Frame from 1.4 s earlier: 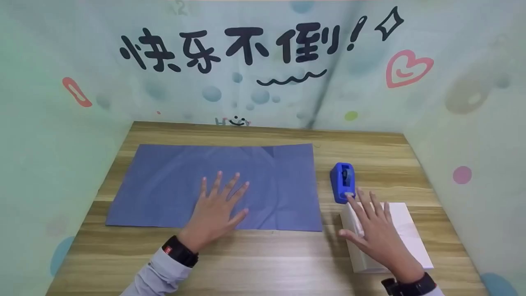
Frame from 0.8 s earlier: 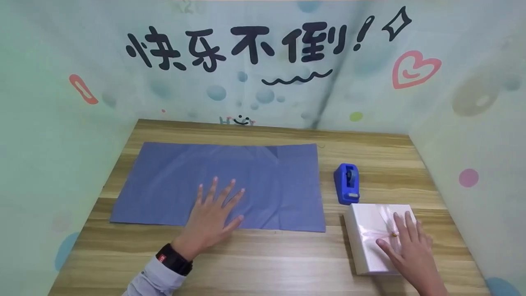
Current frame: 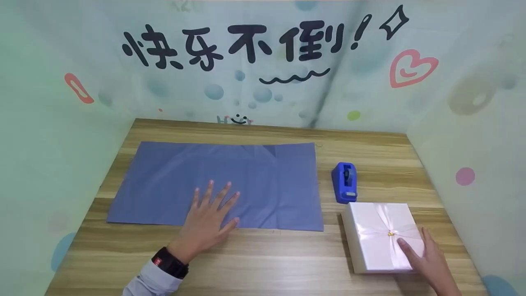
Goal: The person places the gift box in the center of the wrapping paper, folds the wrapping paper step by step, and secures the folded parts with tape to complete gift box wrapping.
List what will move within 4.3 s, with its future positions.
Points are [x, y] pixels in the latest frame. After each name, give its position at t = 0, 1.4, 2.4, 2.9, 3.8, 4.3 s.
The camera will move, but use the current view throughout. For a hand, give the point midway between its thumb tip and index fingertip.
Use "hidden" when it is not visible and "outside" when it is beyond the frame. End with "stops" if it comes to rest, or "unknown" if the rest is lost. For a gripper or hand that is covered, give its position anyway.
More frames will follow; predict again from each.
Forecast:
white gift box with ribbon: [385, 236] [377, 239] [299, 229] [291, 224] [230, 171] [226, 173]
left hand: [237, 200] [229, 200] [267, 221] [259, 218] [203, 166] [199, 171]
right hand: [412, 228] [401, 234] [322, 226] [321, 223] [336, 243] [339, 227]

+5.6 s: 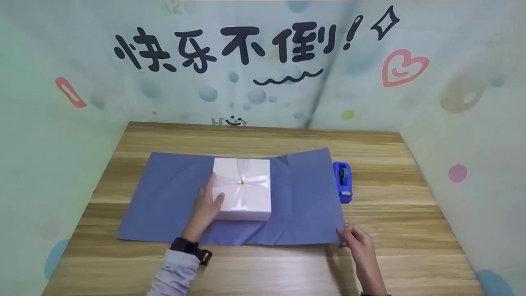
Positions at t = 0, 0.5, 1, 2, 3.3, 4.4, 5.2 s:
white gift box with ribbon: [242, 187] [272, 206] [282, 210] [272, 205] [256, 206] stops
blue wrapping paper: [236, 199] [264, 219] [272, 223] [238, 220] stops
left hand: [216, 178] [250, 199] [271, 215] [267, 218] [257, 193] [172, 213] [175, 216]
right hand: [339, 226] [376, 249] [388, 248] [288, 237] [278, 214] [264, 224] [264, 218]

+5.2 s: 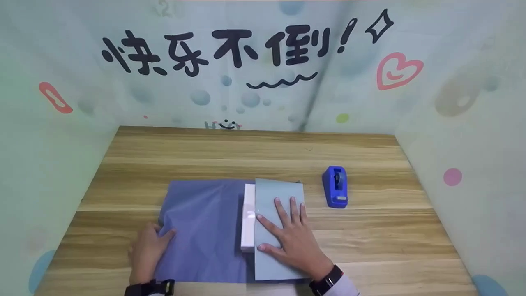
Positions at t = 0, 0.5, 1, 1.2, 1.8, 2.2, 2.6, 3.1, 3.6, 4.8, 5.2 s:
blue wrapping paper: [233, 229] [231, 224] [259, 227] [268, 225] [274, 218] [273, 219] [275, 219] [275, 223] stops
left hand: [166, 224] [171, 207] [229, 196] [255, 198] [292, 207] [290, 208] [292, 213] [293, 213] [289, 210] [283, 218] [284, 218]
right hand: [258, 225] [257, 229] [256, 227] [257, 228] [273, 223] [277, 223] [297, 205] [300, 218] [302, 218] [338, 188] [341, 182]

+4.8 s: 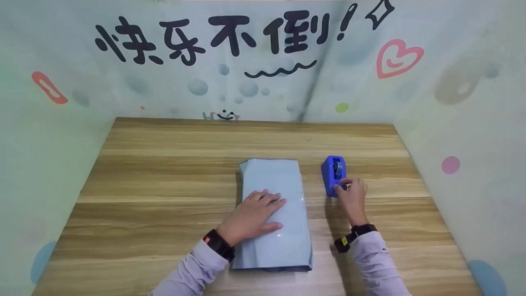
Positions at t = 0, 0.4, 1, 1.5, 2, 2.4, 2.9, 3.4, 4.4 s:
piece of clear tape: hidden [340, 176] [340, 186] [341, 194] [341, 194] [344, 196] [305, 201] [300, 199] [301, 198]
right hand: [338, 177] [341, 171] [349, 177] [345, 185] [343, 187] [347, 187] [311, 183] [303, 183] [301, 186]

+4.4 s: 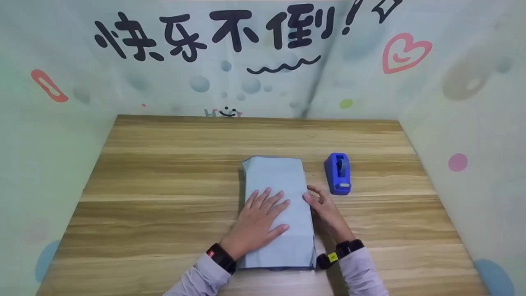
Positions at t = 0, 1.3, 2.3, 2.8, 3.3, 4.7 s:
blue wrapping paper: [278, 211] [277, 211] [273, 194] [273, 183] stops
right hand: [304, 185] [308, 224] [300, 202] [298, 189] [298, 191] [303, 203]

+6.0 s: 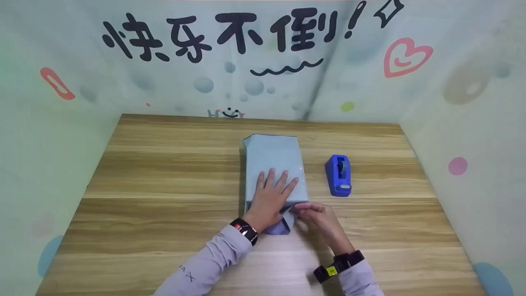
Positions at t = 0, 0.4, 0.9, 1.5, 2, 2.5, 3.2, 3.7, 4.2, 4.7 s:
left hand: [289, 192] [291, 193] [289, 191] [288, 188] [286, 187] [283, 186] [247, 178] [240, 207] [257, 204] [263, 211]
right hand: [295, 204] [286, 210] [288, 207] [297, 210] [291, 217] [288, 186] stops

